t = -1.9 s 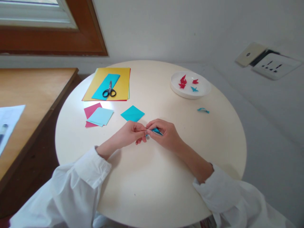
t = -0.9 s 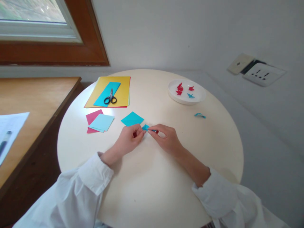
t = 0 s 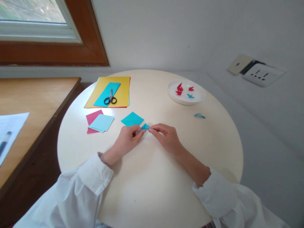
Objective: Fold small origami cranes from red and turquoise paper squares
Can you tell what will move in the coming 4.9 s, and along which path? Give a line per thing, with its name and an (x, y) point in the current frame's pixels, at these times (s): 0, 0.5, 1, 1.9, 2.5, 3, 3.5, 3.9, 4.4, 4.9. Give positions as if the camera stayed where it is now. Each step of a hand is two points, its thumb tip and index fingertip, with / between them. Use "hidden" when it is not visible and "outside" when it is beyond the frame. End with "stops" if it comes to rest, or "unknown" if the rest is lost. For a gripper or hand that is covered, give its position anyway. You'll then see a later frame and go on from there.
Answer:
partly folded turquoise origami paper: (145, 127) (147, 128) (152, 132) (154, 134) (153, 129) (153, 130) (146, 127) (140, 130) stops
left hand: (145, 130)/(136, 138) (143, 128)/(137, 139) (145, 129)/(142, 142) (149, 131)/(144, 143) (146, 132)/(144, 143) (147, 133)/(146, 140) (142, 128)/(139, 133) (146, 130)/(147, 127) (146, 131)/(145, 133) (144, 129)/(144, 131)

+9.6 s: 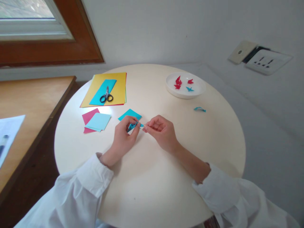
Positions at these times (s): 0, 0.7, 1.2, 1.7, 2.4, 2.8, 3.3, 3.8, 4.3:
partly folded turquoise origami paper: (135, 126) (134, 127) (136, 127) (142, 124) stops
left hand: (139, 124)/(136, 128) (140, 125)/(137, 128) (141, 126)/(139, 124) (138, 125)/(138, 125) (139, 127)/(140, 125) (139, 127)/(141, 125) (141, 125)/(143, 121) stops
right hand: (143, 127)/(150, 128) (141, 128)/(148, 127) (142, 128)/(148, 126) (144, 127)/(151, 126) (144, 127)/(150, 125) (144, 126)/(150, 124) (143, 127)/(148, 125) (145, 124)/(147, 123) (148, 121)/(148, 121)

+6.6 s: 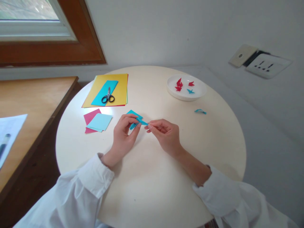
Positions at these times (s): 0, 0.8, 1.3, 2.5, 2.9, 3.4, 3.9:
partly folded turquoise origami paper: (140, 122) (141, 123) (141, 123) (146, 124) (143, 124) (142, 122) (142, 122)
right hand: (147, 126)/(149, 128) (147, 126)/(154, 128) (148, 126)/(155, 127) (150, 122)/(150, 121) (142, 131)/(146, 119) (144, 127)/(147, 118) (145, 125)/(146, 118)

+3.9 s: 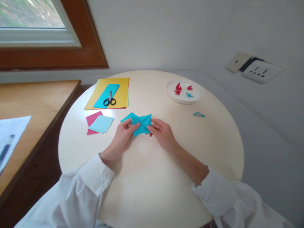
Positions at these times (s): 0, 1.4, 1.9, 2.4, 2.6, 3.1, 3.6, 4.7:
partly folded turquoise origami paper: (142, 124) (144, 122) (145, 121) (145, 120) (145, 120) (146, 118) (143, 122) (145, 118)
left hand: (142, 123)/(139, 124) (137, 119)/(139, 121) (141, 122)/(138, 127) (145, 126)/(137, 122) (145, 126)/(138, 122) (144, 126)/(139, 119) (139, 126)/(140, 121) (144, 126)/(144, 126)
right hand: (145, 127)/(146, 120) (149, 125)/(149, 121) (150, 124)/(150, 120) (151, 123)/(146, 122) (152, 122)/(147, 126) (152, 122)/(147, 126) (155, 121)/(156, 111) (148, 127)/(145, 126)

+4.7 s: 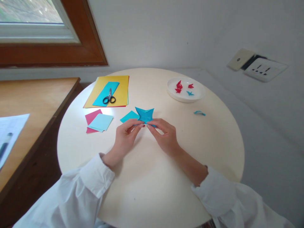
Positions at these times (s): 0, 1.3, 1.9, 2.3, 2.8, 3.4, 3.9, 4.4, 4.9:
partly folded turquoise origami paper: (145, 117) (144, 116) (142, 116) (143, 116) (143, 118) (145, 122) (145, 125) (144, 128) (143, 126)
left hand: (144, 125)/(144, 124) (142, 124)/(144, 121) (140, 123)/(139, 116) (141, 122)/(139, 122) (141, 125)/(139, 126) (140, 122)/(139, 120) (143, 126)/(140, 128) (145, 127)/(142, 128) (143, 122)/(138, 125)
right hand: (148, 126)/(146, 125) (147, 127)/(141, 124) (146, 127)/(141, 124) (147, 126)/(144, 117) (150, 124)/(146, 122) (151, 125)/(148, 123) (148, 127)/(147, 122) (147, 129)/(145, 124) (144, 128)/(152, 125)

